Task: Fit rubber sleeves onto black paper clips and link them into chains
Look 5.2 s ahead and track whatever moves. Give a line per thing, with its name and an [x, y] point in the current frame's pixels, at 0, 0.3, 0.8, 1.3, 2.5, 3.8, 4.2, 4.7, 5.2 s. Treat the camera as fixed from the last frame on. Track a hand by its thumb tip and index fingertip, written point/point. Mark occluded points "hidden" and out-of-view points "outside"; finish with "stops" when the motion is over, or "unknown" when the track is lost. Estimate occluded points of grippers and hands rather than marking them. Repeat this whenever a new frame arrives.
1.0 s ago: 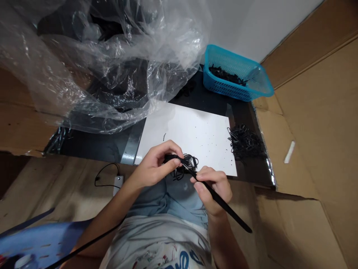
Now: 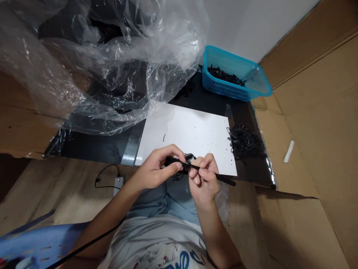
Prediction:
black tweezers: [208, 173] [220, 172] [225, 196] [216, 198] [205, 173] [216, 186] [232, 185] [211, 158] [227, 172]
black rubber sleeve piece: [176, 161] [174, 160] [176, 160] [176, 161] [178, 163] [192, 150] [185, 147] [177, 149] [175, 155]
left hand: [183, 163]/[184, 163] [182, 161]/[182, 161] [184, 161]/[184, 159] [184, 161]/[185, 160] [181, 162]/[180, 164] [192, 147]/[194, 146] [187, 142]/[188, 144] [171, 143]/[170, 147] [179, 151]/[177, 157]
right hand: [198, 170]/[202, 170] [210, 167]/[213, 167] [202, 177]/[203, 174] [197, 180]/[199, 178] [195, 171]/[197, 170] [203, 166]/[202, 167] [213, 165]/[214, 159] [190, 155]/[195, 148] [203, 158]/[204, 154]

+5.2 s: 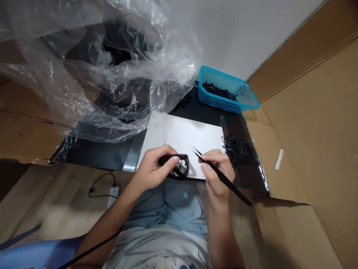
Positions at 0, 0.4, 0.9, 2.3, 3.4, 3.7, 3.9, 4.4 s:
black tweezers: [222, 176] [214, 191] [213, 183] [212, 198] [210, 180] [215, 176] [211, 197] [210, 194]
right hand: [201, 164]/[202, 160] [192, 175]/[193, 173] [194, 173]/[198, 170] [191, 180]/[193, 178] [194, 173]/[199, 172] [201, 172]/[205, 172] [191, 182]/[194, 179] [189, 178]/[191, 175]

